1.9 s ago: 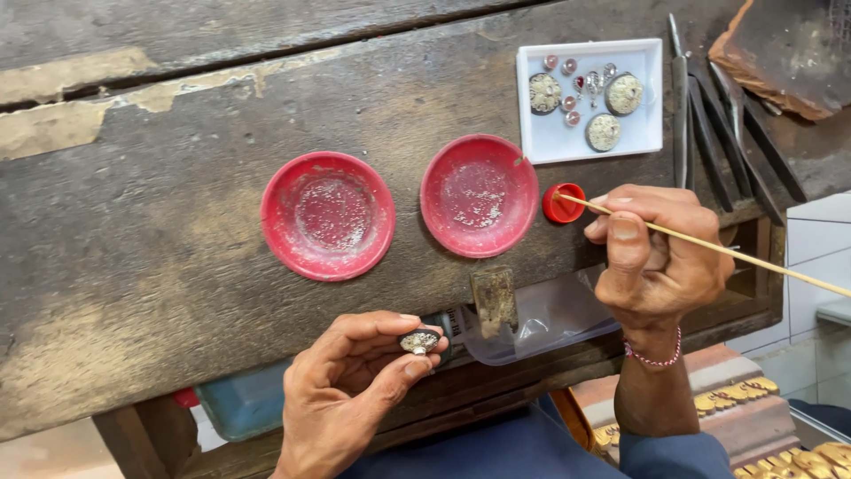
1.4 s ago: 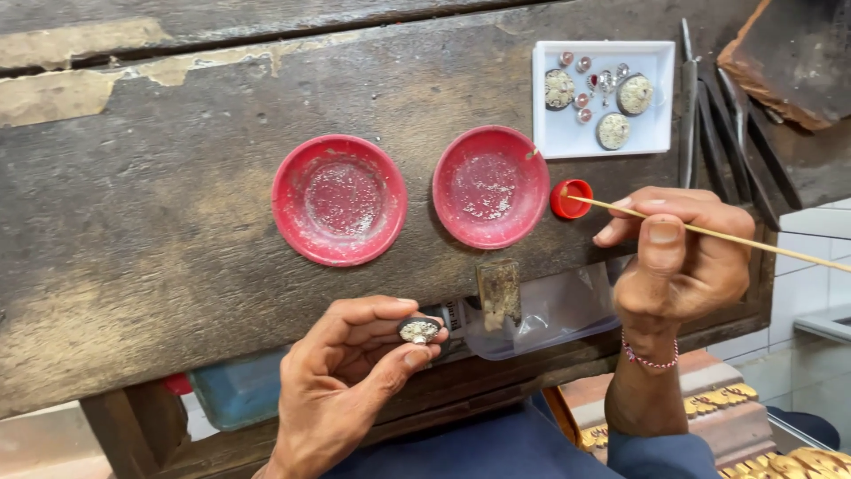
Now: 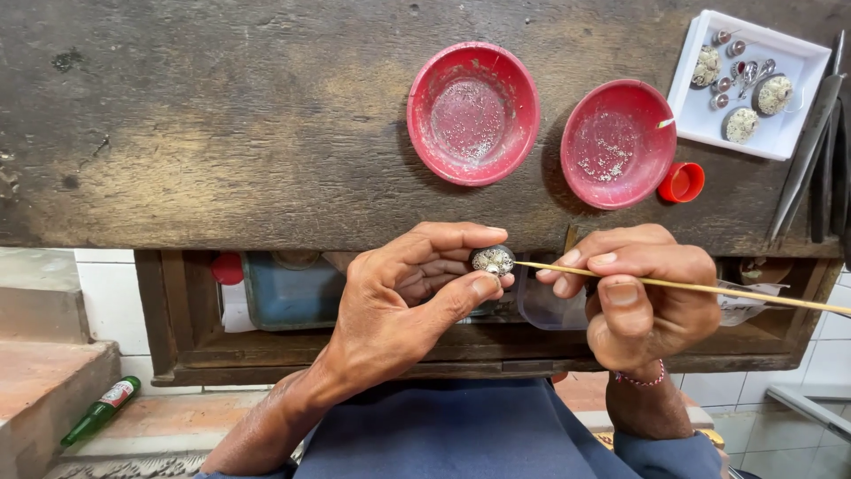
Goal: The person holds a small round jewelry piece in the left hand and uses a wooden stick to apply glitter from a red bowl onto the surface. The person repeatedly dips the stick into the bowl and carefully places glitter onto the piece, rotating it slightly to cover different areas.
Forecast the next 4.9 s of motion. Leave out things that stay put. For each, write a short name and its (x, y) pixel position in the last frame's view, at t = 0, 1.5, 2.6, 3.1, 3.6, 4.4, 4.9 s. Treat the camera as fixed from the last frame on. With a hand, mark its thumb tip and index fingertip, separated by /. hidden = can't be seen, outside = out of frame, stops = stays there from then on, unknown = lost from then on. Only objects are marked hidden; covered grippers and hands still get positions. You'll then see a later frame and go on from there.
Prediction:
long thin wooden stick: (697, 287) (693, 269) (691, 266) (692, 269) (690, 272) (792, 250) (780, 228)
right hand: (622, 273)/(608, 264) (614, 262)/(595, 256) (615, 261)/(596, 259) (618, 262)/(599, 260) (616, 259)/(605, 257) (719, 211)/(725, 207) (703, 190)/(706, 191)

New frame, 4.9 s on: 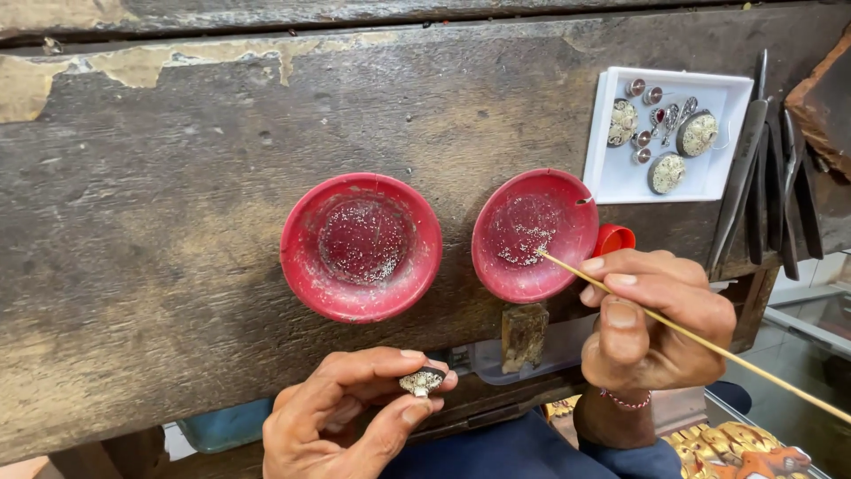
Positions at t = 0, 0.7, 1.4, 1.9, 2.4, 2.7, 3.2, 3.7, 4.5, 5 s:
small round ornate silver jewelry piece: (422, 381) (423, 383) (423, 383) (423, 384) (420, 383) (417, 390) (406, 395) stops
long thin wooden stick: (705, 343) (693, 336) (697, 332) (696, 332) (723, 343) (695, 366) (622, 403) (613, 405) stops
left hand: (429, 402)/(415, 364) (435, 402)/(417, 361) (432, 403)/(416, 361) (431, 401)/(416, 361) (428, 407)/(414, 367) (419, 417)/(415, 373) (410, 420)/(396, 381) stops
right hand: (625, 297)/(631, 285) (616, 289)/(620, 284) (623, 285)/(628, 277) (624, 287)/(622, 280) (641, 303)/(646, 291) (625, 350)/(624, 332) (558, 394)/(544, 369) (532, 397)/(524, 361) (534, 401)/(526, 368) (530, 392)/(524, 370)

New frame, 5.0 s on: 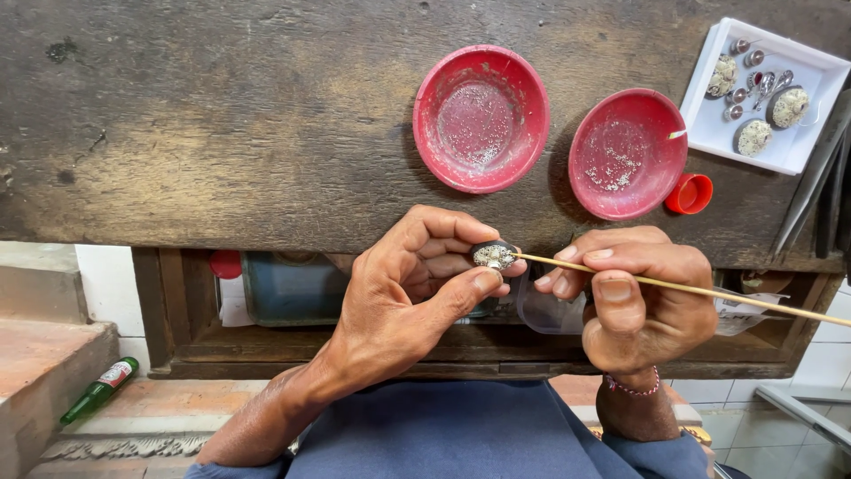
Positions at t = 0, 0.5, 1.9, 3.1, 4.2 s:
long thin wooden stick: (691, 289) (690, 291) (688, 300) stops

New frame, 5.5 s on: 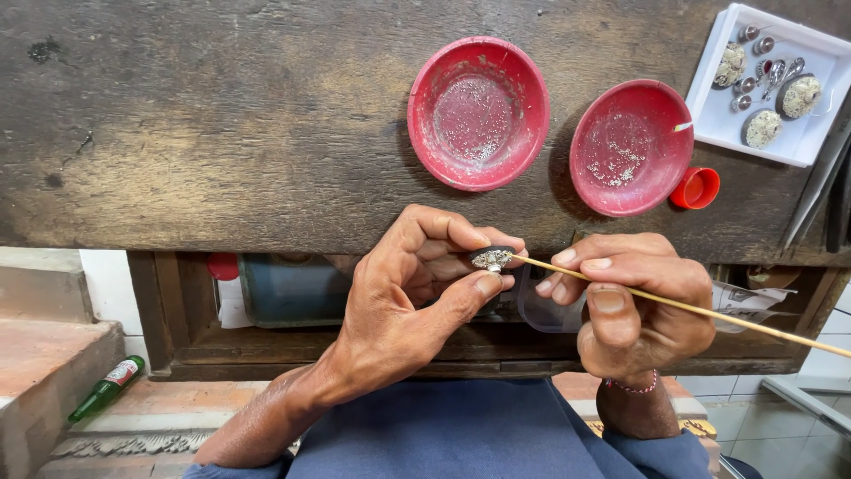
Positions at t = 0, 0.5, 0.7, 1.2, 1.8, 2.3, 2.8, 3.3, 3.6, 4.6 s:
long thin wooden stick: (689, 307) (689, 304) (698, 307) (698, 308) (657, 272) (625, 242) (626, 244) (754, 261) (765, 255) (748, 245)
left hand: (496, 285)/(477, 250) (495, 285)/(477, 252) (495, 284)/(479, 251) (496, 281)/(482, 245) (488, 263)/(489, 234) (475, 266)/(484, 235) (472, 269)/(482, 239) (489, 272)/(491, 245) (498, 271)/(493, 245) (495, 276)/(492, 242)
right hand: (608, 275)/(594, 266) (610, 272)/(604, 265) (618, 276)/(611, 265) (617, 268)/(617, 256) (613, 239)/(613, 225) (567, 198)/(582, 193) (574, 195)/(589, 199) (705, 205)/(712, 209) (707, 203)/(717, 203) (688, 193)/(696, 194)

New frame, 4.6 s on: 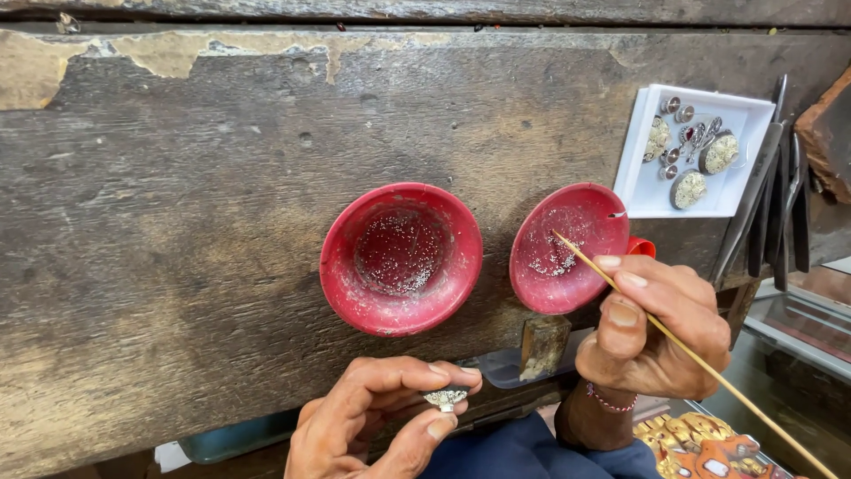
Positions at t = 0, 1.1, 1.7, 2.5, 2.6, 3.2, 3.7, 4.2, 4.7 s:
small round ornate silver jewelry piece: (445, 397) (437, 407) (434, 417) (438, 418) (438, 419) (438, 418) (439, 420) (439, 413) (440, 412)
long thin wooden stick: (691, 355) (705, 420) (657, 425) (634, 423) (633, 425) (636, 424) (642, 403) (645, 415) (640, 422)
left hand: (449, 416)/(441, 381) (442, 433)/(430, 394) (440, 445)/(438, 391) (443, 446)/(453, 383) (444, 448)/(453, 382) (444, 447)/(451, 382) (445, 448)/(454, 393) (446, 442)/(451, 388) (448, 441)/(453, 387)
right hand: (630, 296)/(636, 287) (631, 373)/(638, 353) (590, 397)/(592, 377) (558, 388)/(559, 375) (557, 392)/(562, 376) (559, 390)/(563, 377) (567, 374)/(555, 362) (576, 393)/(566, 371) (563, 388)/(555, 373)

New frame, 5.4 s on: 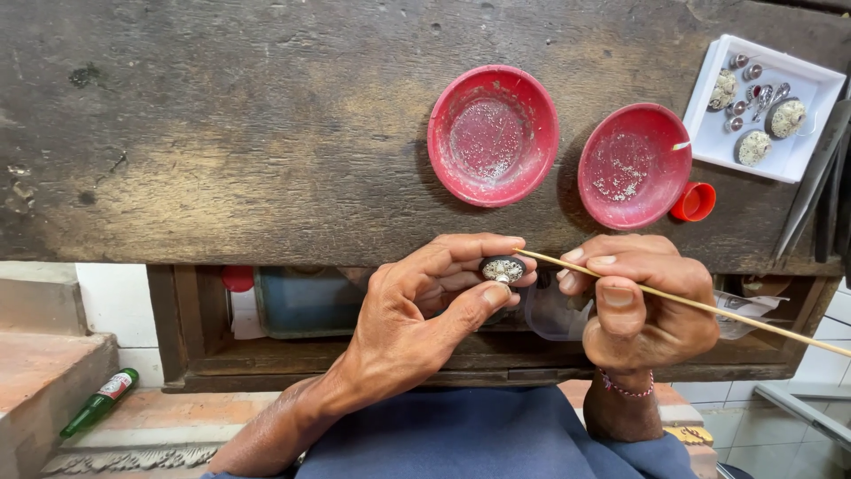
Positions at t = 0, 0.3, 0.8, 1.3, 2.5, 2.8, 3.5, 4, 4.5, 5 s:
long thin wooden stick: (689, 303) (689, 314) (685, 315) (683, 316) (679, 314) (679, 313) (688, 322) (720, 336) outside outside
left hand: (507, 295)/(519, 246) (502, 288)/(510, 241) (500, 287)/(505, 240) (500, 291)/(508, 243) (501, 288)/(508, 243) (501, 289)/(509, 246) (504, 294)/(510, 247) (503, 290)/(511, 245) (502, 289)/(502, 251) (497, 288)/(496, 249)
right hand: (618, 273)/(612, 268) (618, 284)/(612, 275) (614, 284)/(608, 278) (609, 283)/(604, 277) (607, 282)/(602, 276) (606, 281)/(599, 274) (623, 295)/(614, 279) (658, 296)/(662, 280) (826, 285)/(811, 269) (783, 241)/(769, 234)

